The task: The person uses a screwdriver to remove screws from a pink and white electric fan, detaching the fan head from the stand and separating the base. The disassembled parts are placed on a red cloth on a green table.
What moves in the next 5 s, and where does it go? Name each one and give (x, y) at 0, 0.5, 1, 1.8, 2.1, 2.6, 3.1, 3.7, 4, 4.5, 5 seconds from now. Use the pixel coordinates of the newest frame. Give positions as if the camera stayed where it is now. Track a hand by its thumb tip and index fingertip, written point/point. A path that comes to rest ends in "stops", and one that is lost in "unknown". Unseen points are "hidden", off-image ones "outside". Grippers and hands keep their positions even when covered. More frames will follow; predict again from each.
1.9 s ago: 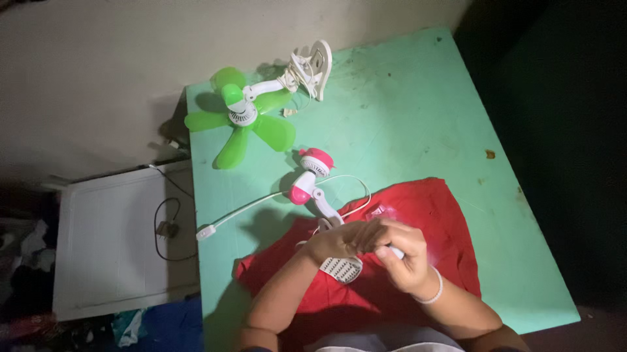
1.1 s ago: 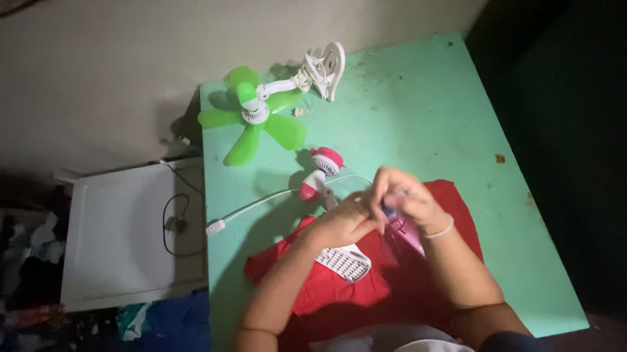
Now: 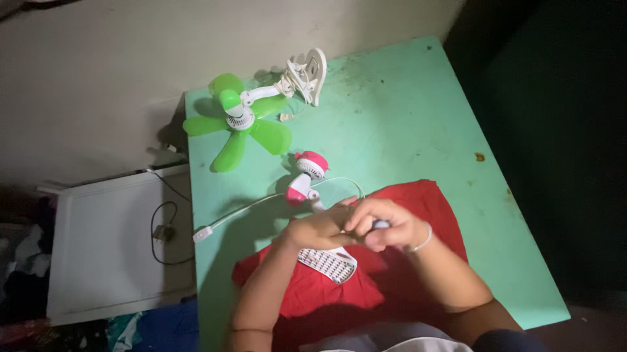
pink and white clip fan: (315, 201) (318, 196) (314, 196) (311, 192) (313, 192) (313, 198) (305, 187) (311, 193) (304, 187) (307, 190) (308, 197)
blue-handled screwdriver: (377, 225) (381, 230) (372, 221) (359, 205) (381, 220) (379, 212) (363, 210) (379, 204) (368, 185) (368, 192) (367, 224)
left hand: (361, 247)/(368, 239) (364, 259)/(371, 244) (366, 246)/(367, 220) (356, 226)/(354, 207) (360, 237)/(364, 212) (357, 239)/(369, 223) (356, 218)/(351, 208) (368, 230)/(364, 211) (364, 210)/(352, 202) (366, 220)/(362, 211) (356, 237)/(355, 222)
right hand: (371, 239)/(359, 229) (375, 242)/(372, 245) (375, 227)/(357, 227) (356, 205)/(364, 194) (385, 222)/(369, 219) (367, 212)/(359, 208) (346, 208)/(347, 218) (379, 186)/(371, 197) (356, 181)/(361, 178) (354, 187)/(358, 182) (365, 246)/(348, 238)

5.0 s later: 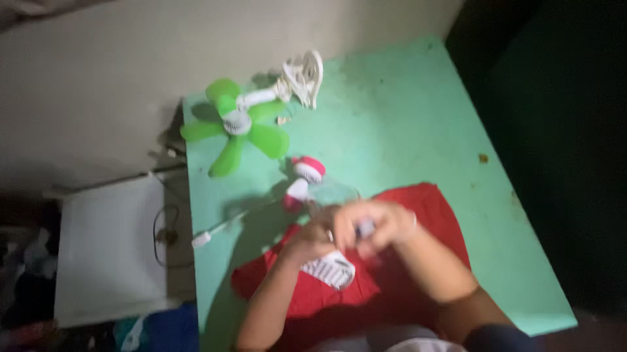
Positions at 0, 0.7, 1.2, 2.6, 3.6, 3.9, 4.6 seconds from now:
blue-handled screwdriver: (363, 229) (360, 202) (357, 204) (365, 212) (365, 219) (368, 213) (369, 209)
left hand: (354, 241)/(354, 226) (358, 221)/(350, 210) (362, 227)/(343, 217) (368, 232)/(357, 202) (366, 232)/(368, 207) (365, 226)/(363, 206) (342, 229)/(326, 213)
right hand: (362, 252)/(344, 243) (357, 192)/(359, 182) (355, 211)/(367, 179) (365, 225)/(362, 191) (379, 237)/(373, 186) (373, 225)/(375, 163) (378, 216)/(372, 185)

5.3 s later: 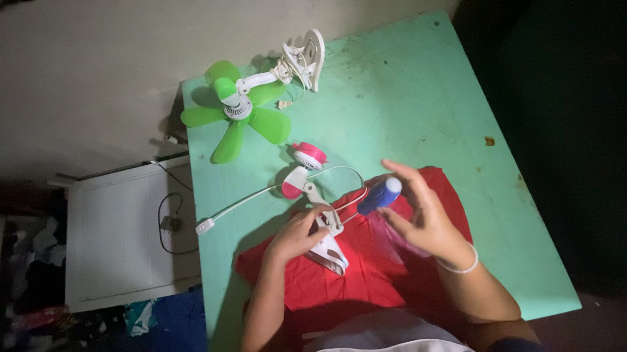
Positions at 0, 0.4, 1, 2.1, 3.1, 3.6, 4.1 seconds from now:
pink and white clip fan: (315, 198) (316, 197) (317, 196) (311, 197) (246, 173) (241, 171) (242, 162)
blue-handled screwdriver: (368, 203) (362, 201) (370, 195) (390, 228) (394, 257) (398, 240) (388, 234)
left hand: (327, 231)/(329, 207) (328, 232)/(330, 208) (329, 232)/(331, 206) (314, 185)/(318, 188) (263, 184)/(261, 149) (255, 185)/(252, 147) (255, 177)/(255, 137)
right hand: (381, 215)/(385, 165) (380, 204)/(381, 166) (356, 199)/(379, 165) (404, 240)/(416, 206) (432, 287)/(393, 274) (409, 274)/(413, 246) (401, 284)/(392, 242)

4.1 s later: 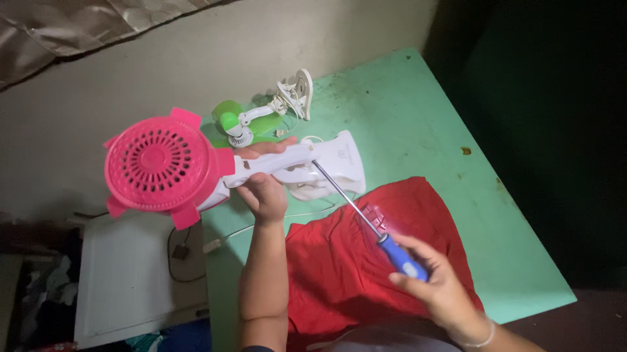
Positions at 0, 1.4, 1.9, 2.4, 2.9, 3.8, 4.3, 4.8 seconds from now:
pink and white clip fan: (247, 170) (266, 171) (248, 180) (264, 203) (264, 204) (293, 205) (319, 202) (302, 214)
blue-handled screwdriver: (380, 238) (388, 252) (398, 269) (418, 207) hidden hidden (429, 214) (429, 214)
small metal screw: hidden hidden hidden hidden (318, 144) (328, 152) (331, 170) (336, 199)
left hand: (257, 180)/(257, 153) (273, 184)/(275, 155) (252, 191)/(257, 171) (254, 210)/(269, 198) (251, 207)/(269, 203) (287, 206)/(310, 203) (325, 202)/(334, 209) (290, 198)/(328, 181)
right hand: (395, 282)/(385, 245) (408, 262)/(378, 276) (425, 277)/(404, 273) (433, 234)/(442, 217) (332, 156)/(327, 145) (334, 157)/(331, 153) (350, 180)/(345, 172) (345, 204)/(341, 198)

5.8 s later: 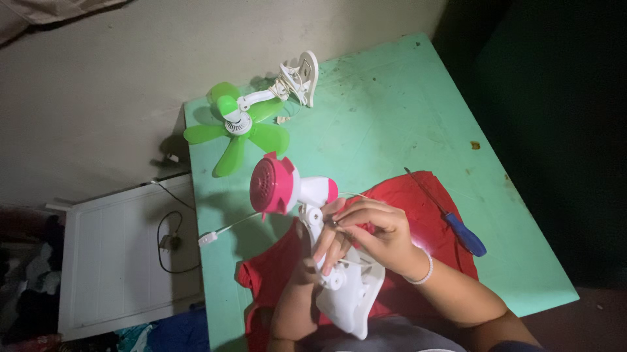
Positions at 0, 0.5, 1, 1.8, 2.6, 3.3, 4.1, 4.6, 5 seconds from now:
pink and white clip fan: (312, 223) (311, 226) (328, 228) (353, 205) (373, 204) (351, 201) (318, 197) (290, 206) (279, 228)
left hand: (304, 212)/(346, 204) (302, 215)/(343, 206) (313, 213)/(362, 196) (355, 202)/(360, 193) (376, 216)/(365, 200) (356, 208)/(347, 190) (304, 189)/(317, 181) (288, 193)/(290, 199) (277, 224)/(281, 236)
right hand: (344, 228)/(344, 224) (346, 234)/(346, 228) (345, 220)/(345, 217) (384, 196)/(376, 190) (391, 211)/(382, 201) (404, 201)/(401, 189) (411, 196)/(410, 189) (360, 275)/(360, 245) (355, 282)/(357, 265)

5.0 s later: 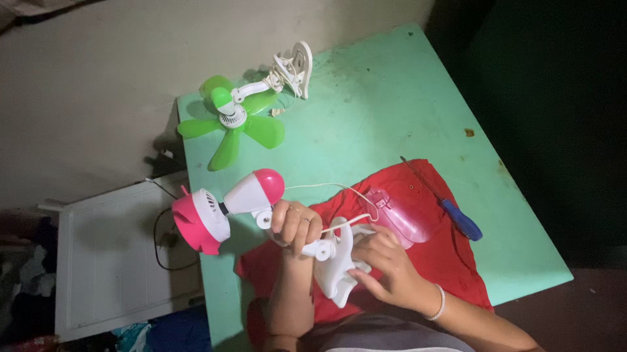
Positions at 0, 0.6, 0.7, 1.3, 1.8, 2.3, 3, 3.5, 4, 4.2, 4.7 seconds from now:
pink and white clip fan: (272, 223) (296, 198) (302, 194) (312, 190) (302, 185) (298, 190) (298, 191) (296, 188) (306, 187) stops
blue-handled screwdriver: (445, 203) (445, 203) (445, 203) (442, 201) (480, 205) (425, 251) (420, 257) (409, 254) (403, 257) (412, 240) (406, 236)
left hand: (271, 218)/(275, 230) (272, 195)/(290, 181) (282, 189)/(296, 178) (310, 185)/(305, 171) (295, 179)/(294, 166) (289, 182)/(283, 167) (288, 186)/(283, 169) (286, 184)/(279, 165) (299, 180)/(294, 163) (299, 180)/(294, 164) (293, 179)/(287, 164)
right hand: (351, 274)/(353, 257) (362, 262)/(351, 225) (349, 260)/(347, 217) (430, 215)/(441, 194) (501, 223)/(512, 208) (460, 282)/(473, 252) (451, 298)/(468, 267) (435, 280)/(453, 257) (422, 300)/(418, 270) (440, 266)/(454, 246) (451, 259)/(440, 241)

